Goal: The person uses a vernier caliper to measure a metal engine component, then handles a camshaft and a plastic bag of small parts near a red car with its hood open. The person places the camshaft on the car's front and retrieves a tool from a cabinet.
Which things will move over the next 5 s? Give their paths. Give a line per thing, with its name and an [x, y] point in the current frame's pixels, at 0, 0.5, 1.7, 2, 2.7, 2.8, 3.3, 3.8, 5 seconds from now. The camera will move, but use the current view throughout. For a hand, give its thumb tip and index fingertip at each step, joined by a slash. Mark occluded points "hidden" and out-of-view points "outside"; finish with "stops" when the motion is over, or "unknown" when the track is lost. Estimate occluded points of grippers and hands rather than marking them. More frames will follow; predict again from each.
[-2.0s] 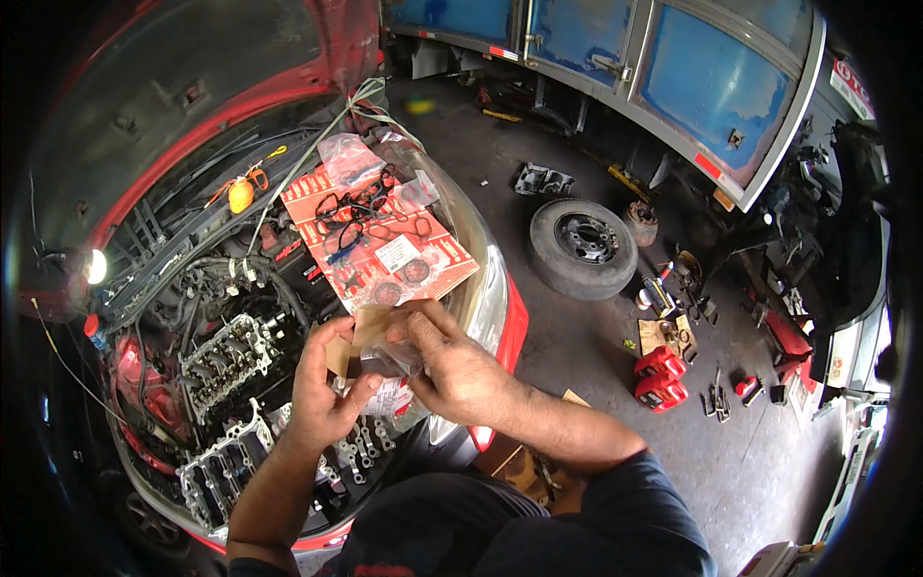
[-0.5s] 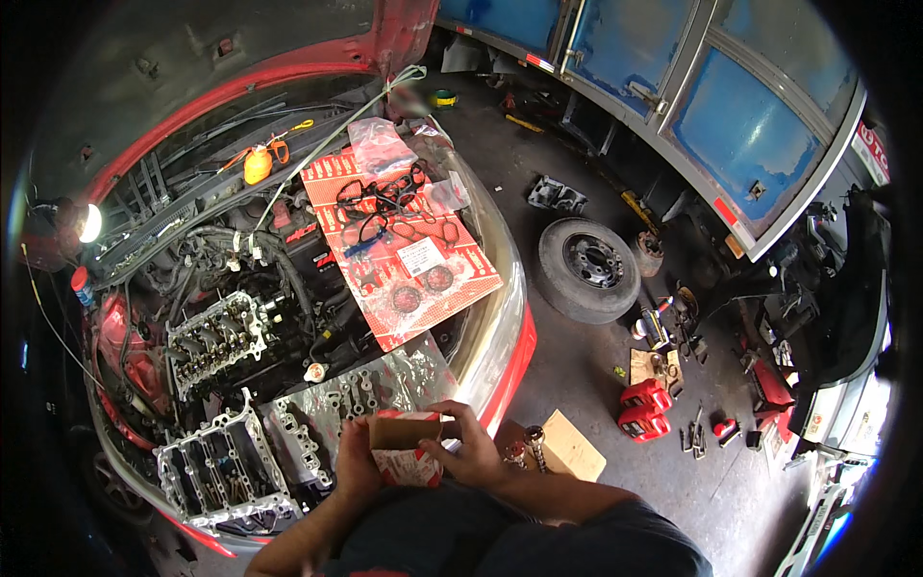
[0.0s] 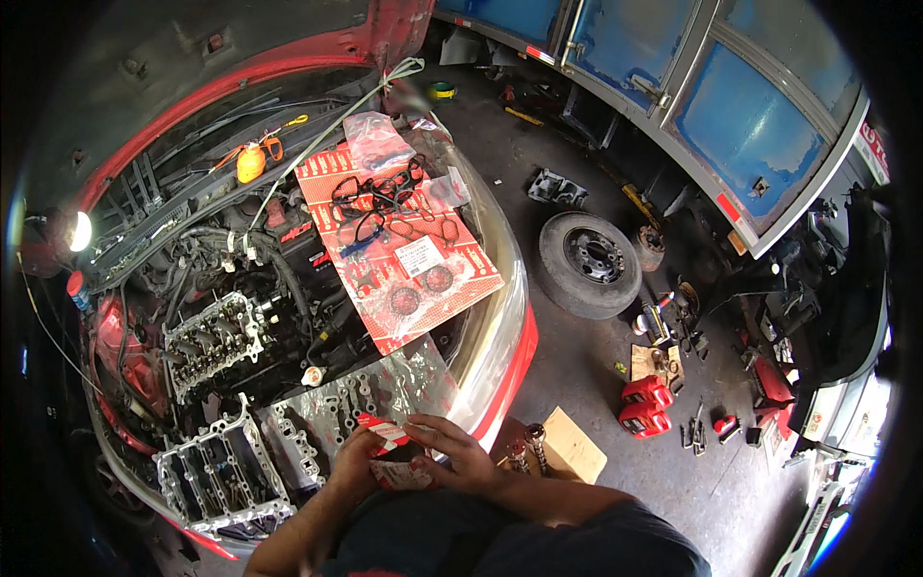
small red and white cardboard box: [395, 456] [401, 456] [406, 471] [388, 409] [339, 158] stops
tangled black rubber gasket: [378, 192] [378, 192] [378, 192] [378, 192] [378, 192] [364, 201] [391, 179] [371, 203] [381, 171]
left hand: [385, 441]/[393, 425] [406, 460]/[396, 436] [385, 448]/[400, 445] [348, 441]/[332, 404] [297, 467]/[297, 456] [304, 463]/[304, 453] [313, 449]/[317, 443] [319, 450]/[323, 442] [310, 448]/[317, 444]
right hand: [419, 461]/[407, 429] [418, 457]/[409, 434] [419, 462]/[411, 442] [409, 392]/[408, 375] [348, 191]/[357, 180] [363, 217]/[369, 203] [384, 127]/[389, 127] [393, 210]/[384, 198] [389, 154]/[395, 126]

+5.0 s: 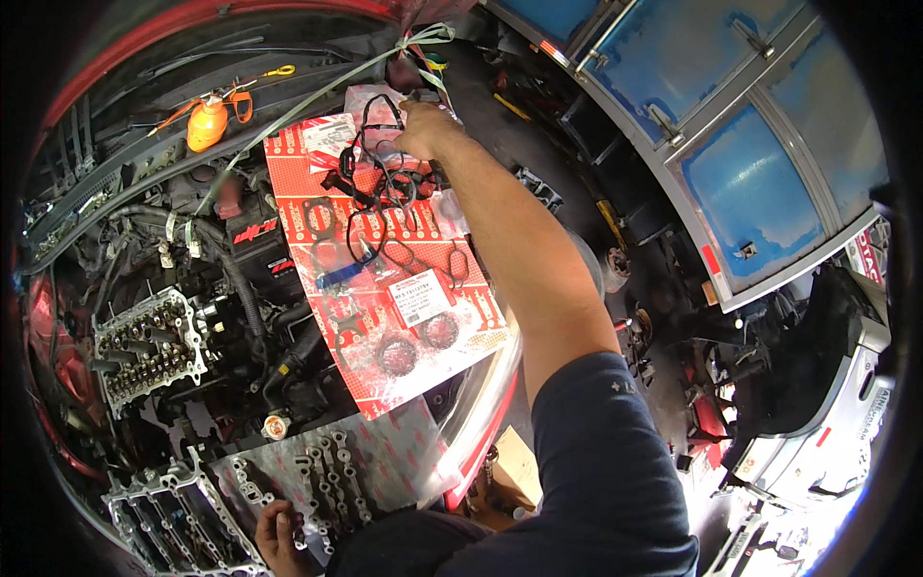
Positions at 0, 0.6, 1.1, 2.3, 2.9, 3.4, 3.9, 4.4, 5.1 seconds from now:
black rubber multi-loop gasket: [366, 234] [366, 234] [366, 234] [366, 234] [366, 234] [392, 226] [413, 373] [524, 349] [400, 404]
thin metal feeler gauge: hidden hidden hidden hidden hidden hidden [331, 404] [208, 450] [312, 442]
left hand: [283, 516]/[287, 506] [298, 518]/[297, 505] [286, 518]/[289, 507] [283, 520]/[286, 509] [285, 523]/[288, 511] [282, 522]/[285, 510] [331, 431]/[314, 397] [145, 476]/[185, 478] [269, 466]/[299, 444]
right hand: [395, 144]/[409, 106] [441, 303]/[435, 274] [430, 179]/[432, 157] [419, 116]/[416, 113] [408, 231]/[425, 221] [418, 214]/[421, 207] [412, 348]/[401, 327] [514, 320]/[501, 308] [377, 435]/[368, 418]

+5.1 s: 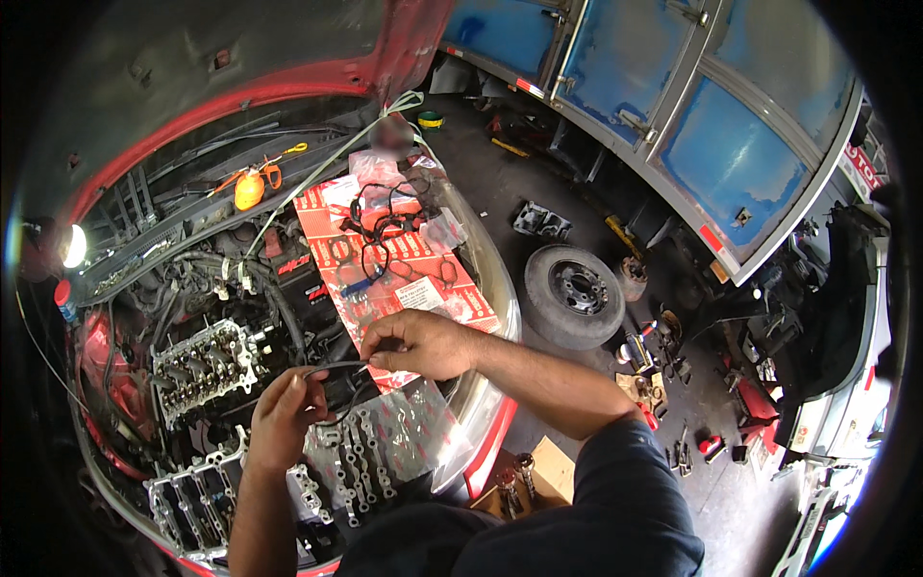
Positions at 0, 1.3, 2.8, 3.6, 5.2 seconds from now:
small clear plastic bag: [443, 231] [439, 232] [396, 167] [398, 209] [398, 209]
left hand: [296, 378]/[321, 375] [298, 497]/[298, 482] [284, 495]/[288, 482] [287, 490]/[293, 480] unknown
right hand: [374, 363]/[370, 356] [430, 232]/[443, 230] [408, 154]/[408, 153] [453, 211]/[463, 212] [432, 389]/[430, 378]

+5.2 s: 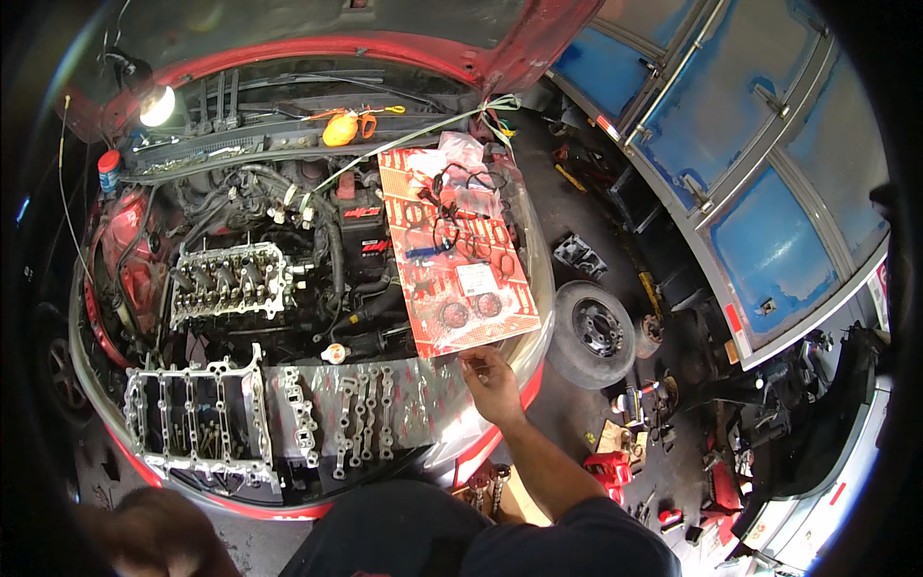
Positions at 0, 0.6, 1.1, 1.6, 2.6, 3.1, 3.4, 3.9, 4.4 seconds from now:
translucent plastic bag with red print: [461, 151] [461, 151] [464, 149] [478, 132] [254, 553] outside outside outside outside
right hand: [465, 366]/[466, 355] [482, 226]/[488, 213] [473, 154]/[477, 137] [494, 118]/[502, 118] outside/[246, 572] unknown

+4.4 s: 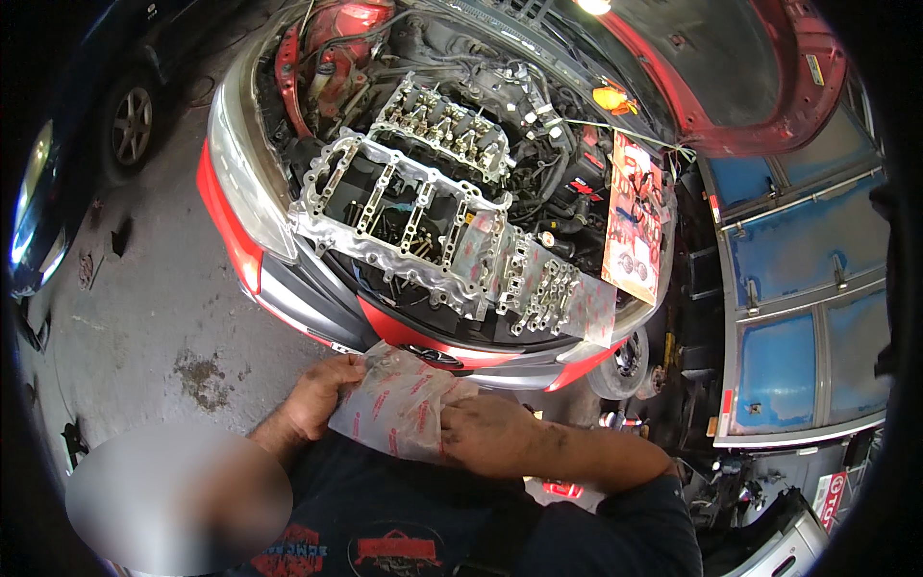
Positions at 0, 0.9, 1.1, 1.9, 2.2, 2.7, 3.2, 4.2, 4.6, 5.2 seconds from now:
translucent plastic bag with red print: [398, 404] [400, 393] [404, 390] [380, 420] [405, 425] [438, 417] [433, 449] [417, 413] [422, 382] [222, 148]
thin dark piston ring: hidden hidden hidden [459, 416] [482, 454] hidden hidden hidden hidden hidden
left hand: [362, 366]/[374, 368] [369, 367]/[388, 372] [373, 365]/[392, 369] [375, 342]/[404, 354] [372, 340]/[413, 344] [386, 357]/[413, 328] [389, 341]/[424, 358] [349, 330]/[380, 334] [369, 328]/[395, 340] [261, 200]/[269, 212]
right hand: [449, 456]/[440, 442] [396, 421]/[376, 410] [402, 425]/[381, 409] [500, 457]/[486, 423] [540, 488]/[524, 468] [493, 416]/[490, 364] [465, 393]/[459, 367] [463, 372]/[438, 347] [491, 377]/[471, 349] [299, 202]/[293, 176]

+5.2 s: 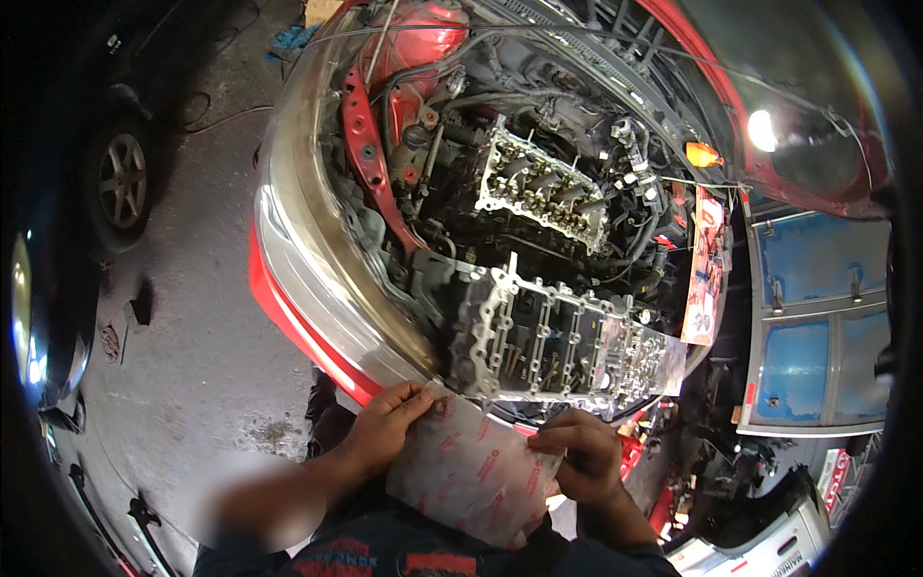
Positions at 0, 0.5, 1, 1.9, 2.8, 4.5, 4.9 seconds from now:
translucent plastic bag with red print: [470, 469] [353, 406] [347, 394] [349, 402] [374, 433] outside outside
left hand: [429, 395]/[440, 403] [343, 329]/[355, 346] [346, 314]/[359, 333] [346, 321]/[361, 339] [371, 342]/[383, 368] [646, 561]/[620, 566] [654, 562]/[622, 562]
right hand: [541, 455]/[535, 439] [435, 411]/[420, 380] [423, 408]/[414, 373] [423, 414]/[416, 377] [452, 437]/[457, 403] unknown

